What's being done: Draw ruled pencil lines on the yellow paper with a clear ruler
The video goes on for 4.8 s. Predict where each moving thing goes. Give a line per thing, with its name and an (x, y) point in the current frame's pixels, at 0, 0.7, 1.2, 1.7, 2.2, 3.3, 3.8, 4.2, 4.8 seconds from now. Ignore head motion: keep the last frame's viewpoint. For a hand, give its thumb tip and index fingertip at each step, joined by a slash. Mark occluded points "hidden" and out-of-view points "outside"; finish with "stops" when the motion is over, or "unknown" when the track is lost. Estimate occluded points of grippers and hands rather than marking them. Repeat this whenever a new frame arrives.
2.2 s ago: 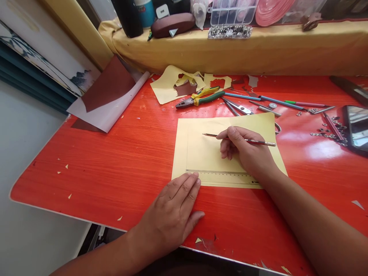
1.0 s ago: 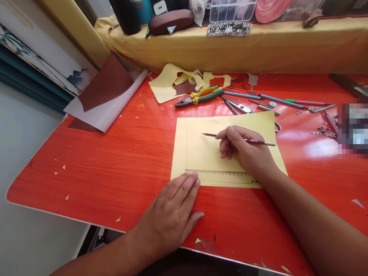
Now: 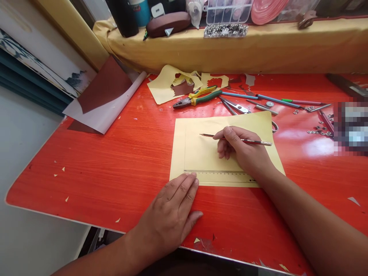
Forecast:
red pencil: (236, 139) (235, 140) (236, 140) (236, 139) (235, 139) (239, 138) (240, 142) (233, 146) (232, 146)
right hand: (222, 127)/(214, 140) (222, 127)/(214, 140) (222, 127)/(215, 140) (222, 126)/(215, 140) (221, 128)/(215, 140) (226, 126)/(219, 140) (229, 127)/(219, 144) (221, 133)/(213, 150) (221, 133)/(213, 149)

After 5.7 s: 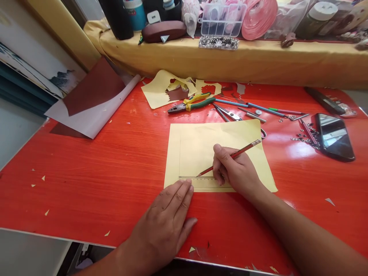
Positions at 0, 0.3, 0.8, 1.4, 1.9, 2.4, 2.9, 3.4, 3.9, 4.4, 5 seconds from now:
red pencil: (229, 159) (228, 158) (227, 158) (228, 158) (228, 159) (230, 155) (229, 158) (228, 159) (229, 157) (228, 158) (238, 148)
right hand: (212, 143)/(216, 171) (211, 144)/(216, 171) (210, 143)/(216, 171) (211, 143)/(216, 171) (211, 143)/(217, 171) (216, 139)/(220, 167) (213, 142)/(217, 169) (211, 143)/(216, 170) (214, 141)/(218, 168) (211, 143)/(216, 169) (235, 127)/(229, 149)

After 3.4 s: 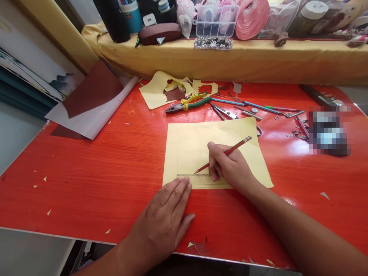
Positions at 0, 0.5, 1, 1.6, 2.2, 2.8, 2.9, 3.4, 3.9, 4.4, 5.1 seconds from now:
red pencil: (223, 156) (224, 154) (223, 154) (232, 145) (243, 139) (237, 138) stops
clear plastic ruler: (210, 179) (210, 179) (210, 180) (212, 181) (210, 160) stops
right hand: (206, 141)/(212, 167) (208, 139)/(214, 165) (206, 140)/(212, 166) (228, 125)/(224, 146) (242, 118)/(233, 141) (232, 122)/(227, 143) (231, 122)/(227, 143) stops

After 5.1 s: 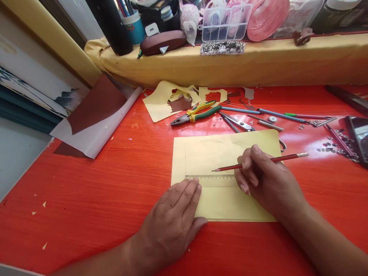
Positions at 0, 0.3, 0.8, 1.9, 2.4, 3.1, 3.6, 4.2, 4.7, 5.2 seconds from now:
red pencil: (260, 163) (260, 163) (260, 163) (249, 174) stops
right hand: (251, 144)/(245, 168) (251, 144)/(245, 168) (251, 144)/(245, 169) (229, 157)/(230, 184) stops

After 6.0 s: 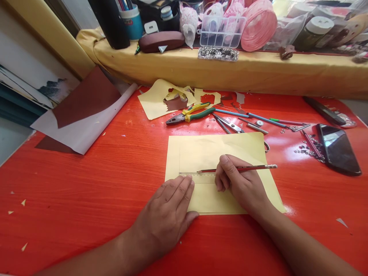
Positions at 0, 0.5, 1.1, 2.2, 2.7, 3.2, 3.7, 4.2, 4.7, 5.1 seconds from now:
red pencil: (237, 169) (237, 169) (238, 169) (257, 165) (256, 162) (252, 159) (250, 159) (249, 159) (249, 157) (247, 151)
clear plastic ruler: (214, 178) (214, 178) (214, 178) (216, 167) (215, 159) (214, 157) stops
left hand: (196, 208)/(195, 182) (196, 208)/(195, 183) (196, 208)/(195, 183) (201, 201)/(192, 172) (200, 197)/(192, 164) (201, 196)/(192, 163) (199, 194)/(192, 162) stops
right hand: (219, 154)/(221, 181) (220, 154)/(221, 180) (220, 153)/(221, 179) (243, 146)/(233, 169) (244, 143)/(236, 168) (240, 142)/(234, 167) (237, 143)/(231, 166) (235, 144)/(229, 168) (239, 141)/(231, 164) (235, 134)/(229, 158)

